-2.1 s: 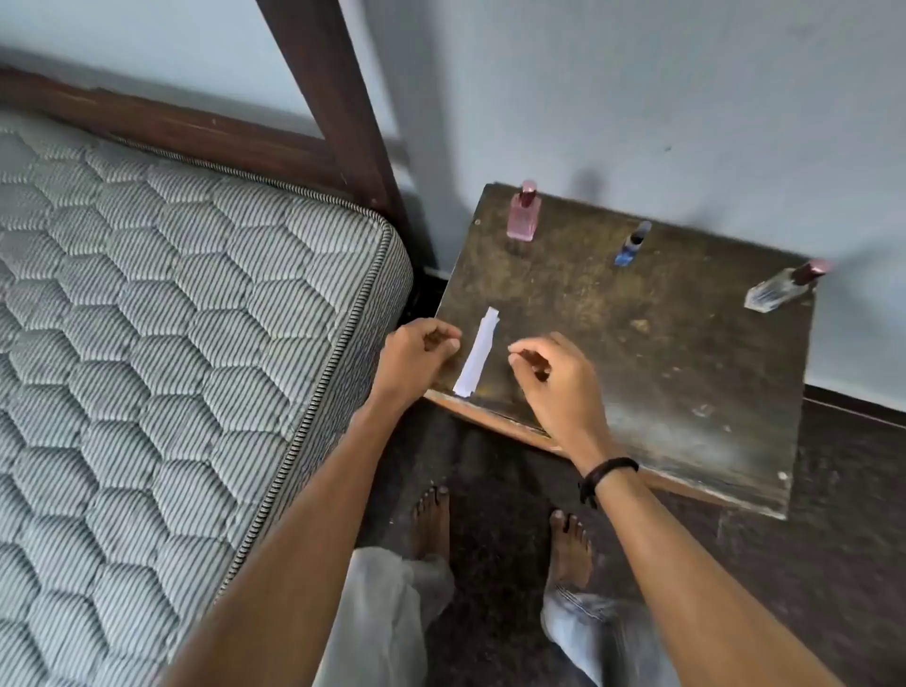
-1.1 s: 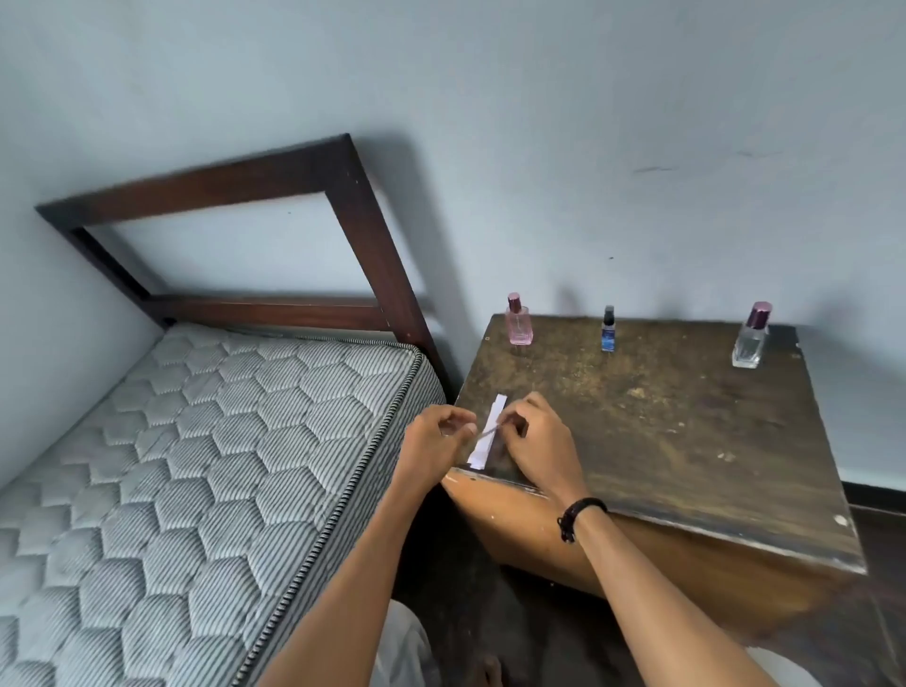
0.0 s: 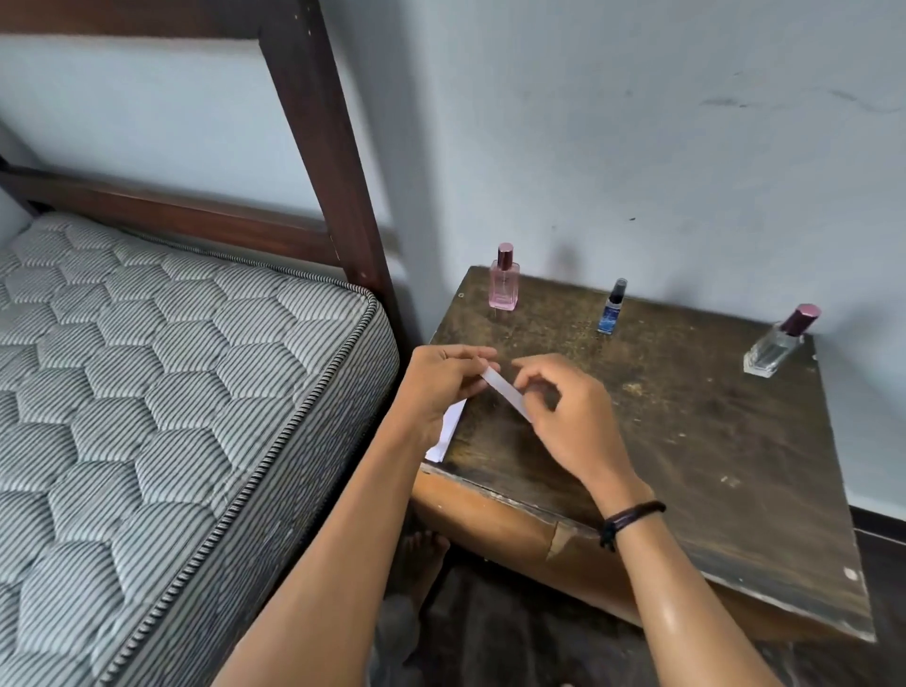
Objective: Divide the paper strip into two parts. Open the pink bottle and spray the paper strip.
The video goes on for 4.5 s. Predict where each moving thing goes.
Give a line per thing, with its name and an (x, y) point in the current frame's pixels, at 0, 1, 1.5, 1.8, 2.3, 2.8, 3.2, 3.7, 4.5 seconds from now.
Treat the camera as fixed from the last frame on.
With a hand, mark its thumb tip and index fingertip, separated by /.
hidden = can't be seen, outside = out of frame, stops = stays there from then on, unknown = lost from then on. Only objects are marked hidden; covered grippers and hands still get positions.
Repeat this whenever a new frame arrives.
white paper strip: (505, 391) (521, 399) (546, 398) stops
pink perfume bottle: (504, 285) (504, 285) (504, 285) (505, 284) (503, 280) (509, 338) (528, 341) (542, 356) (572, 374)
metallic pink bottle cap: (505, 255) (505, 255) (505, 255) (507, 253) (505, 256) (501, 303) (513, 301) (523, 315) (535, 333)
left hand: (481, 366)/(494, 359) (497, 363)/(499, 351) (487, 311)/(478, 296) (514, 289)/(482, 264) (523, 295)/(511, 268) (538, 352)/(519, 325) (551, 351)/(535, 329) (544, 334)/(543, 334) (538, 337)/(540, 337)
right hand: (531, 390)/(515, 389) (517, 416)/(535, 411) (527, 389)/(541, 395) (532, 385)/(544, 395) (534, 384)/(545, 397) (560, 365)/(560, 358) (554, 355)/(549, 351) (563, 352)/(554, 356) (576, 352)/(560, 351)

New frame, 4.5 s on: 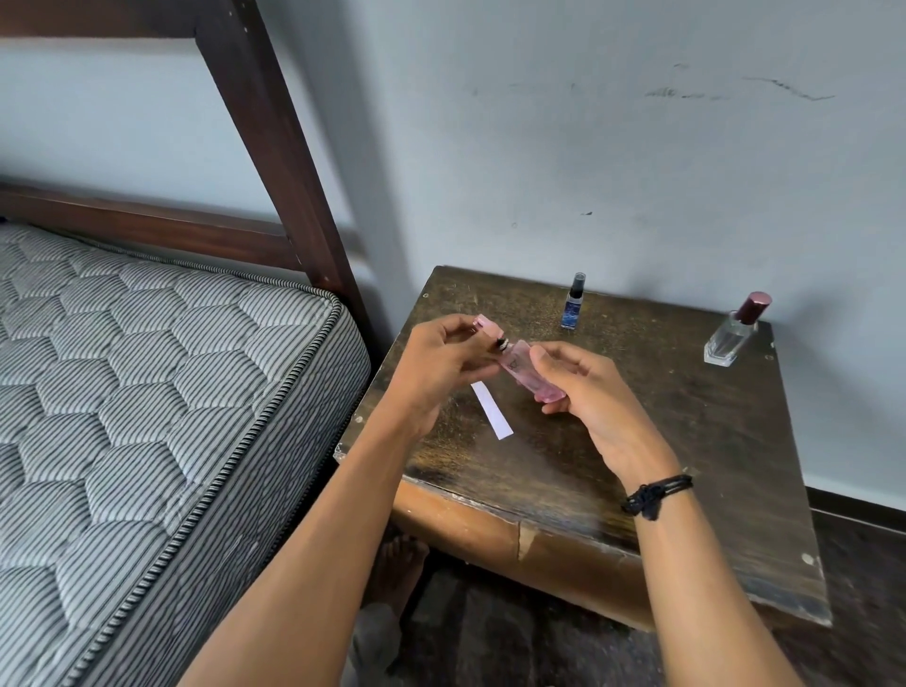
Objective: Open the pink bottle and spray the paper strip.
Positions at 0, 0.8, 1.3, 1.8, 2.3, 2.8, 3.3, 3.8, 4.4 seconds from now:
white paper strip: (490, 405) (490, 405) (490, 405) (488, 402) (477, 403) (470, 400) (464, 398) (462, 398) (470, 410)
pink perfume bottle: (531, 371) (598, 363) (599, 362) (550, 385) (529, 417) (521, 417) (513, 414) (513, 421) (530, 413)
metallic pink bottle cap: (490, 330) (547, 380) stops
left hand: (495, 335)/(498, 334) (556, 392)/(546, 381) (509, 346)/(510, 332) (464, 366)/(465, 360) stops
right hand: (532, 348)/(519, 348) (596, 343)/(590, 342) (597, 348)/(589, 327) (522, 388)/(531, 324) (490, 425)/(494, 357) (483, 414)/(494, 362) (482, 411)/(489, 377) (482, 406)/(486, 375) (507, 381)/(507, 359)

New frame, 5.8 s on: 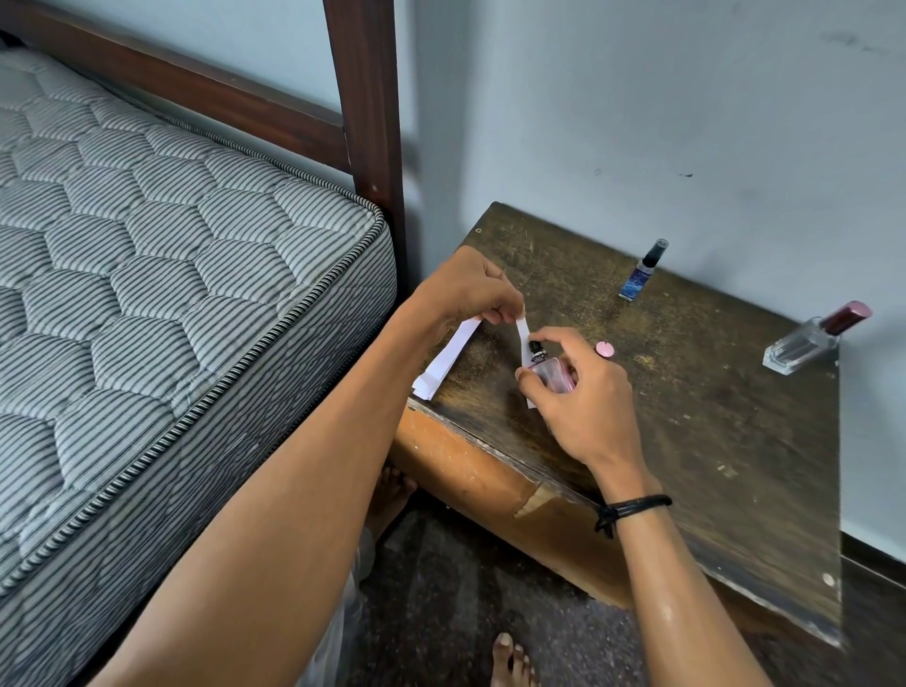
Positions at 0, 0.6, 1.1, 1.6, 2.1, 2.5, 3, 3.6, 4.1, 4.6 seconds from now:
white paper strip: (525, 357) (522, 356) (521, 343) (513, 331) (526, 346) (519, 355) (521, 364) stops
pink perfume bottle: (551, 380) (556, 382) (558, 387) (559, 387) (568, 382) (595, 372) (614, 351) (611, 346) (582, 308) (573, 327)
metallic pink bottle cap: (603, 351) (603, 351) (603, 351) (603, 351) (603, 351) (603, 351) (603, 351) (603, 351) (603, 351) (628, 334)
left hand: (510, 314)/(507, 314) (503, 310)/(502, 313) (509, 306)/(508, 296) (509, 287)/(512, 281) (519, 300)/(523, 293) (514, 312)/(523, 307) (579, 320)/(584, 296) (603, 345)/(603, 313) (580, 324)/(577, 274) (579, 338)/(574, 292)
right hand: (518, 372)/(531, 341) (525, 371)/(536, 337) (526, 377)/(538, 341) (526, 374)/(541, 337) (535, 366)/(550, 326) (565, 339)/(610, 306) (627, 319)/(637, 317) (631, 323)/(633, 329) (624, 346)/(637, 320) (619, 338)/(640, 318)

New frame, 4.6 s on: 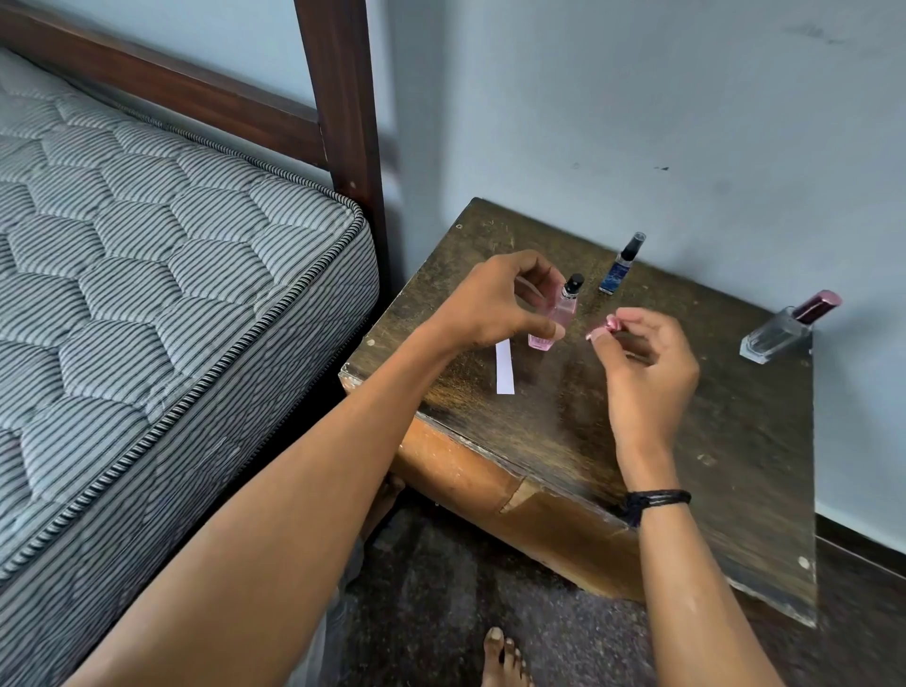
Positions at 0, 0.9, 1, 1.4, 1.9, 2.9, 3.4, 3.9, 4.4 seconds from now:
pink perfume bottle: (553, 322) (567, 340) (567, 340) (564, 341) (564, 339) (543, 306) (527, 251) (512, 231) (520, 245)
metallic pink bottle cap: (606, 327) (598, 302) (596, 302) (587, 306) (581, 306) (570, 275) (552, 217) (529, 199) (538, 211)
left hand: (560, 333)/(554, 287) (578, 358)/(573, 308) (578, 358)/(573, 308) (569, 356)/(568, 310) (560, 360)/(567, 308) (482, 288)/(492, 278) (476, 305)/(476, 284) stops
right hand: (598, 331)/(618, 311) (599, 311)/(614, 290) (596, 313)/(610, 291) (588, 316)/(603, 291) (579, 320)/(612, 283) (551, 311)/(569, 280) (533, 257)/(547, 232) (521, 240)/(529, 213) (530, 253)/(534, 228)

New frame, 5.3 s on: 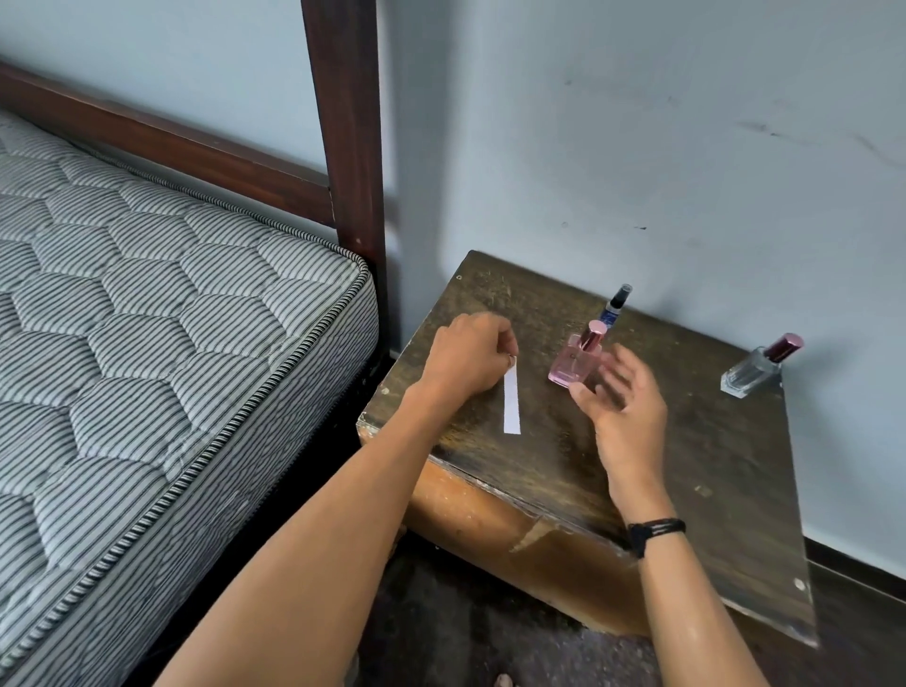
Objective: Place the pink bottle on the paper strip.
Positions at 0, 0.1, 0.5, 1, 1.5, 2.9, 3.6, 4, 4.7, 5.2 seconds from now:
white paper strip: (511, 395) (522, 384) (519, 378) (521, 374) (516, 369) (514, 359) (509, 349) stops
left hand: (507, 356)/(512, 355) (514, 352)/(518, 348) (508, 348)/(507, 339) (508, 344)/(507, 337) (508, 333)/(510, 326) (514, 323)/(523, 300) (506, 308)/(504, 286) (500, 310)/(504, 291) (504, 302)/(497, 284) (509, 309)/(500, 289)
right hand: (572, 388)/(609, 347) (593, 404)/(620, 382) (536, 400)/(538, 386) (521, 410)/(526, 389) (518, 407)/(521, 392) (521, 393)/(524, 382) (517, 393)/(518, 381) stops

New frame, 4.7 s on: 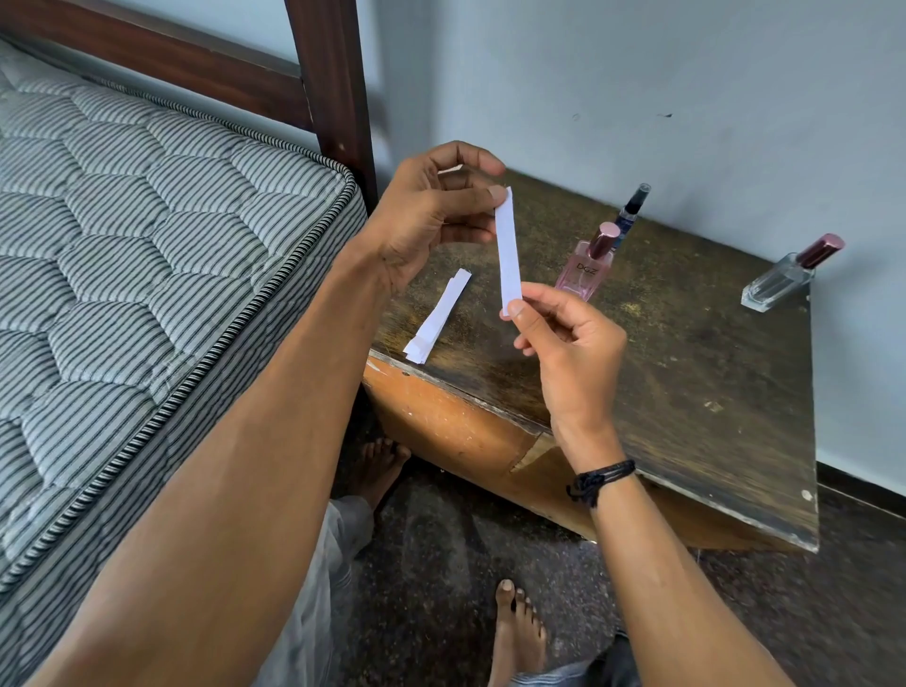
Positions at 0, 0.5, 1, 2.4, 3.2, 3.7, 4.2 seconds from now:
white paper strip: (508, 252) (510, 255) (509, 264) (505, 233) stops
left hand: (504, 201)/(497, 181) (511, 210)/(500, 187) (510, 228)/(504, 210) (514, 205)/(516, 196) (508, 197)/(508, 194) (506, 212)/(514, 204) (499, 198)/(504, 190)
right hand: (518, 305)/(521, 288) (511, 308)/(516, 294) (507, 312)/(516, 309) (535, 302)/(537, 302) (529, 301)/(532, 301) (537, 302)/(538, 302) (590, 290)/(596, 288)

